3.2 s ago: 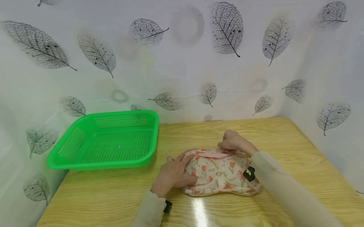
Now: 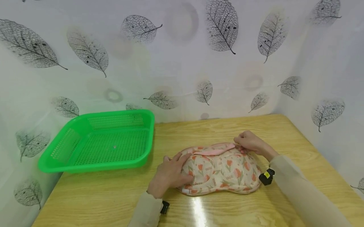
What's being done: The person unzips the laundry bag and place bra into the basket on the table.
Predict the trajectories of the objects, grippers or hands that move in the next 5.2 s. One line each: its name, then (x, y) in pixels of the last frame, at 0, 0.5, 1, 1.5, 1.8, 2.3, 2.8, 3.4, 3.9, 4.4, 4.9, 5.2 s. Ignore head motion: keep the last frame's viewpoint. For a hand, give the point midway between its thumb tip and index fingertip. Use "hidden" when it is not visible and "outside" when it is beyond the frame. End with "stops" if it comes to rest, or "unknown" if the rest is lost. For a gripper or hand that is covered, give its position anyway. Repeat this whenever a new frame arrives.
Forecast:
right hand: (237, 142) (241, 143) (243, 144) (243, 145) (244, 146) (246, 147) (248, 148) (249, 150) (249, 150) (250, 151) (252, 152) (253, 153)

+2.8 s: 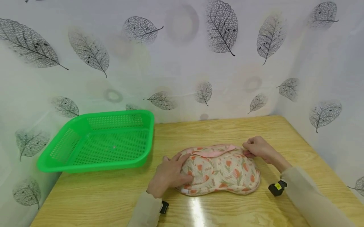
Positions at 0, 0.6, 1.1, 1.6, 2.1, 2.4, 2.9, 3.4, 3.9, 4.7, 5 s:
right hand: (247, 148) (248, 150) (248, 151) (249, 151) (251, 153) (252, 154) (253, 155) (254, 157) (257, 159) (261, 165) (262, 167)

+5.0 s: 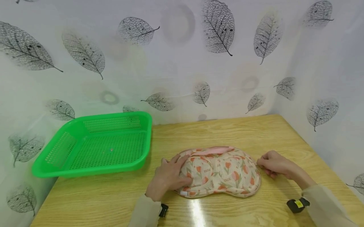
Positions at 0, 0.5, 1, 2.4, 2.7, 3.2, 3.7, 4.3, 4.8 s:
left hand: (189, 168) (189, 167) (190, 170) (240, 169) stops
right hand: (261, 166) (263, 167) (256, 161) (248, 161) (250, 161) (252, 163) (255, 167) (256, 172) (258, 174)

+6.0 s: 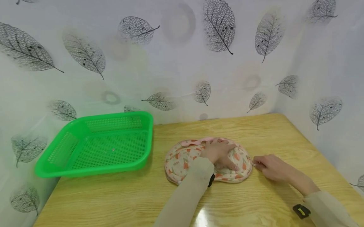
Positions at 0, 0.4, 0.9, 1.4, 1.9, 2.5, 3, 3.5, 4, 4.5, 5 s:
right hand: (257, 167) (257, 170) (257, 172) (257, 173) (256, 174) (255, 177) (254, 178) (254, 180) (253, 181) stops

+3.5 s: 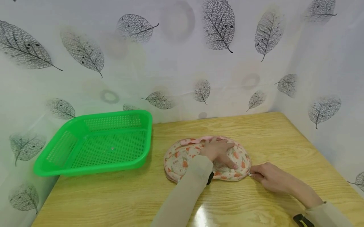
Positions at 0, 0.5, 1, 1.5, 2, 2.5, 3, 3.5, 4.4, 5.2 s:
right hand: (253, 178) (252, 179) (252, 180) (250, 181) (250, 181) (249, 183) (248, 183) (247, 184) (242, 184) (244, 175)

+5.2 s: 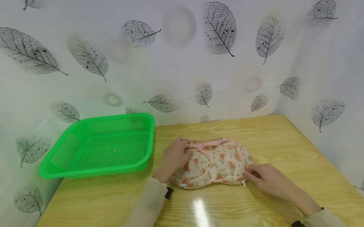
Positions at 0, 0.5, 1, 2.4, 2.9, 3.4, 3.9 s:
left hand: (193, 149) (183, 165) (186, 155) (198, 139) (201, 142) (206, 150) (207, 143)
right hand: (247, 178) (246, 179) (249, 174) (256, 163) (254, 165) (249, 172) (249, 169)

